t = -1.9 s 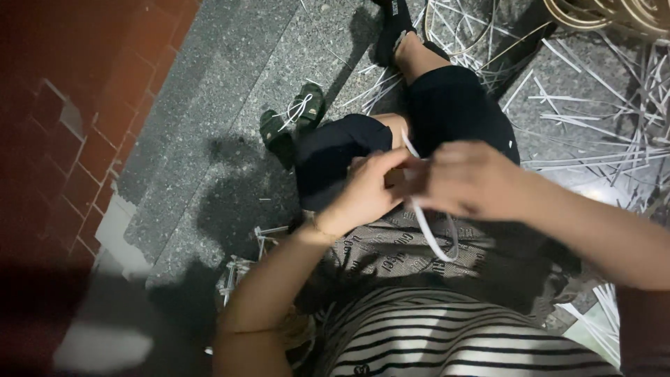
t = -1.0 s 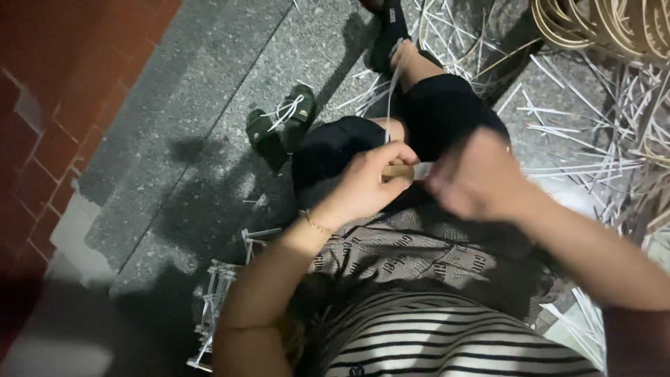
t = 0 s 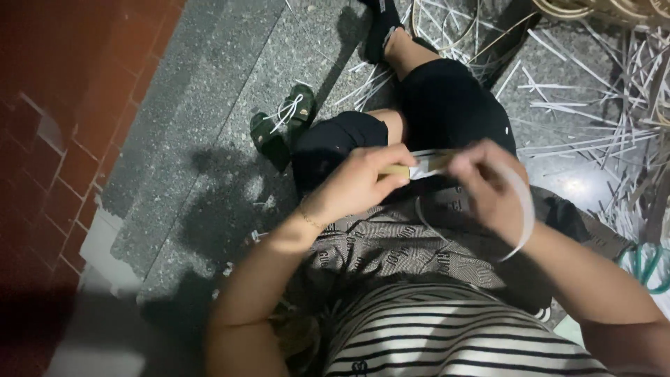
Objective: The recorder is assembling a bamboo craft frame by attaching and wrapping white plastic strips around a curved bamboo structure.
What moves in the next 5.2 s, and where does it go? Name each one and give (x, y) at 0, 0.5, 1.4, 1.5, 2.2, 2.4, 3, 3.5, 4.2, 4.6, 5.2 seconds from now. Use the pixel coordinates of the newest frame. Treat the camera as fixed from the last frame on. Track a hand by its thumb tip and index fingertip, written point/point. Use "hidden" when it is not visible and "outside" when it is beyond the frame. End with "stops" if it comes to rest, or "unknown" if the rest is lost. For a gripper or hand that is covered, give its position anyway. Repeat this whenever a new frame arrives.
curved bamboo frame with white crossbars: (419, 167) (422, 175) (418, 166) (421, 157) (412, 170) (409, 170) (397, 169) (403, 164) (415, 151) (413, 158) (396, 120)
white plastic strip: (518, 188) (468, 96) (467, 149) (564, 47) (623, 203) (452, 105) (520, 100) (422, 80) (447, 280) (433, 232) (559, 141)
left hand: (407, 181)/(413, 165) (417, 188)/(420, 162) (413, 177)/(416, 158) (425, 174)/(418, 150) (416, 176)/(404, 171) (425, 181)/(412, 174) (429, 178)/(402, 162) (418, 164)/(393, 147) (406, 149)/(383, 130) (406, 158)/(391, 137) (423, 151)/(434, 139)
right hand: (455, 165)/(453, 169) (461, 94)/(458, 99) (466, 139)/(462, 134) (564, 57)/(557, 56) (546, 65)/(548, 67) (430, 146)/(418, 147) (417, 162)/(411, 159) (435, 149)/(434, 136) (496, 183)/(504, 154) (423, 194)/(418, 187) (510, 121)/(492, 116)

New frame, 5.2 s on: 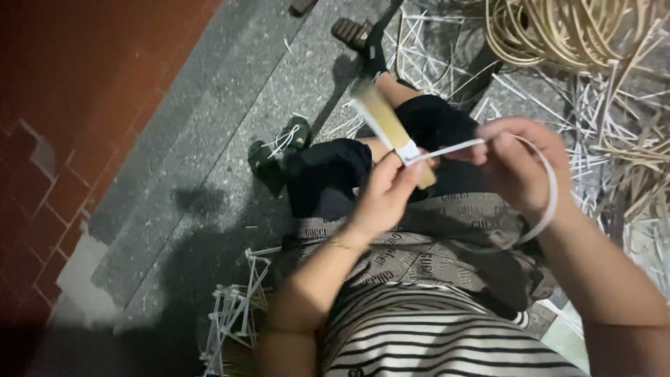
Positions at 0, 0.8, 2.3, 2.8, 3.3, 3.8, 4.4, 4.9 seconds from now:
curved bamboo frame with white crossbars: (396, 136) (462, 204) (391, 137) (432, 165) (494, 198) (500, 205) (496, 178) (468, 173)
white plastic strip: (539, 157) (504, 294) (487, 177) (404, 135) (459, 190) (450, 195) (469, 169) (443, 159)
left hand: (419, 165)/(429, 155) (443, 197)/(451, 178) (361, 186)/(366, 183) (384, 184)/(388, 182) (405, 183)/(409, 181) stops
right hand: (498, 138)/(482, 134) (496, 264)/(487, 257) (574, 176)/(561, 160) (580, 171)/(562, 184) (418, 201)/(419, 192) (417, 198)/(415, 186) (417, 192)/(406, 177) (472, 157)/(478, 154)

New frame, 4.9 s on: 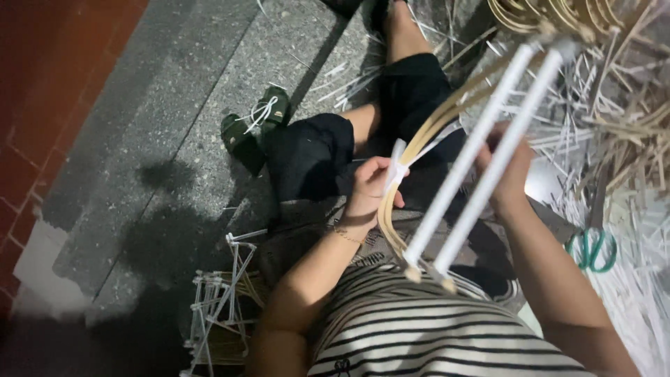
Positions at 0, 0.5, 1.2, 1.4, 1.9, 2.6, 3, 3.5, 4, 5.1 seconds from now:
curved bamboo frame with white crossbars: (461, 157) (453, 142) (493, 173) (491, 172) (458, 142) (504, 169) (465, 148) (470, 182) (433, 179) (358, 194)
white plastic strip: (434, 141) (427, 146) (396, 150) (412, 132) (423, 109) (407, 133) (405, 164) (428, 159) (439, 163) (423, 206)
left hand: (395, 167)/(401, 168) (398, 158)/(403, 162) (389, 145)/(393, 144) (384, 145)/(389, 142) (375, 129)/(382, 131) (399, 155)/(401, 154) (386, 158)/(392, 157) (401, 164)/(408, 164) (401, 165)/(406, 163) (421, 194)/(417, 202)
right hand: (466, 140)/(472, 137) (486, 123)/(476, 129) (407, 146)/(409, 139) (424, 151)/(431, 147) (524, 103)/(503, 105) (411, 162)/(412, 155) (454, 168)/(456, 165) (423, 165)/(432, 160) (427, 163)/(428, 164) (432, 211)/(442, 218)

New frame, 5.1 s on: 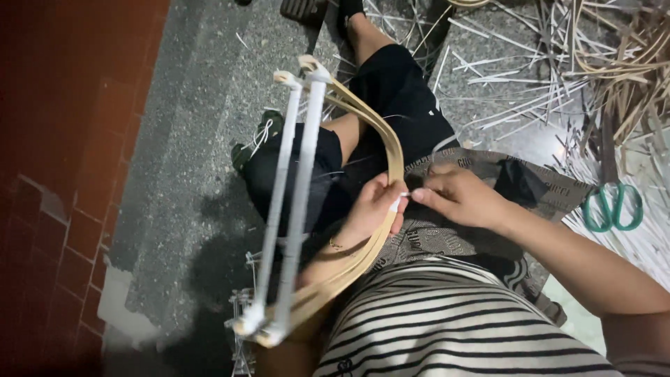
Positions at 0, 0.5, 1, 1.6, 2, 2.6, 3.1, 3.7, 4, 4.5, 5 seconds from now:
curved bamboo frame with white crossbars: (335, 204) (417, 199) (540, 132) (540, 132) (540, 132) (540, 132) (540, 132) (540, 132) (540, 132) (517, 118) (385, 220)
white plastic strip: (408, 195) (443, 205) hidden hidden hidden hidden hidden hidden hidden hidden (475, 242)
left hand: (402, 184)/(402, 193) (431, 204)/(428, 214) (301, 158)/(325, 158) (301, 167)/(302, 163) (296, 157)/(306, 159) (375, 147)/(377, 129) (356, 151)/(354, 141) (308, 98)/(304, 102) (277, 162)/(289, 160) (258, 136)/(255, 126) (369, 269)/(386, 255)
right hand: (417, 198)/(433, 201) (434, 160)/(432, 161) (624, 134)/(652, 130) (315, 146)/(310, 133) (368, 163)/(354, 157) (394, 119)/(386, 113) (388, 96)/(389, 91) (403, 28)/(403, 30) (491, 88)/(492, 72) (507, 177)/(506, 173) (564, 213)/(571, 208)

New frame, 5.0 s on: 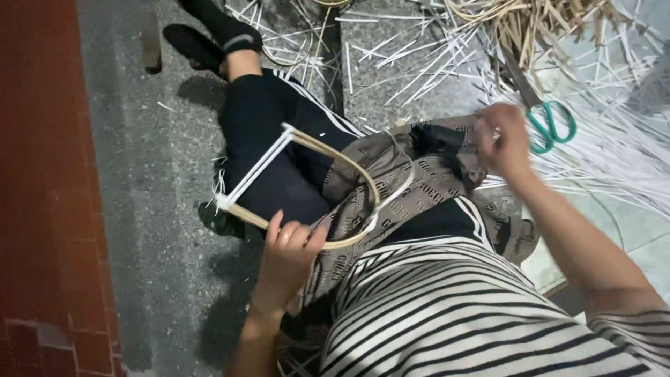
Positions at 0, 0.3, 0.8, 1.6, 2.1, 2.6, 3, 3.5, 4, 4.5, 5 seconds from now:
curved bamboo frame with white crossbars: (304, 188) (292, 189) (283, 195) (282, 187) (276, 186) (303, 189) (286, 197) (276, 182) (295, 195) (290, 202) (296, 199)
white plastic strip: (403, 183) (403, 183) (382, 172) (311, 161) (335, 153) (370, 106) (324, 186) (337, 183) (365, 238) (326, 244) (248, 147)
green-handled scissors: (536, 107) (544, 104) (539, 87) (386, 202) (330, 186) stops
left hand: (316, 240)/(327, 222) (305, 245)/(316, 220) (355, 204)/(355, 201) (336, 188)/(342, 183) (335, 183)/(340, 184) (298, 202)/(303, 192) (268, 207)/(266, 189) (271, 207)/(265, 184) (278, 211)/(276, 195) (285, 216)/(278, 199) (292, 213)/(282, 202)
right hand: (480, 124)/(484, 117) (530, 129)/(549, 88) (548, 110)/(564, 78) (459, 191)/(434, 160) (368, 169)/(363, 163) (332, 110)/(324, 110) (310, 159)/(301, 155) (292, 149)/(287, 141) (339, 236)/(336, 227) (310, 220)/(313, 222) (281, 178)/(290, 177)

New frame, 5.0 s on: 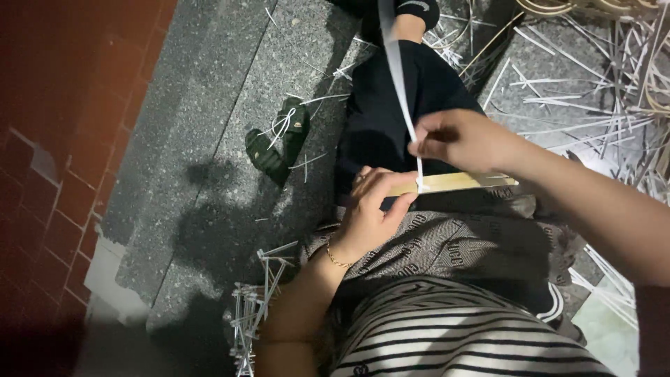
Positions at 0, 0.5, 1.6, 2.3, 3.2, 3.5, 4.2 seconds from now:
curved bamboo frame with white crossbars: (440, 183) (423, 178) (430, 174) (440, 179) (440, 175) (401, 90) (466, 141)
white plastic strip: (403, 99) (408, 172) (407, 189) (423, 109) (427, 127) (311, 40) (424, 142)
left hand: (413, 192)/(415, 176) (401, 184)/(407, 168) (404, 179)/(407, 164) (414, 191)/(421, 171) (409, 187)/(418, 164) (300, 93)/(301, 71) (379, 163)/(395, 176)
right hand: (415, 150)/(419, 154) (446, 173)/(452, 161) (440, 220)/(453, 211) (421, 157)/(428, 167) (414, 149)/(417, 151) (585, 74)/(583, 53) (421, 158)/(417, 151)

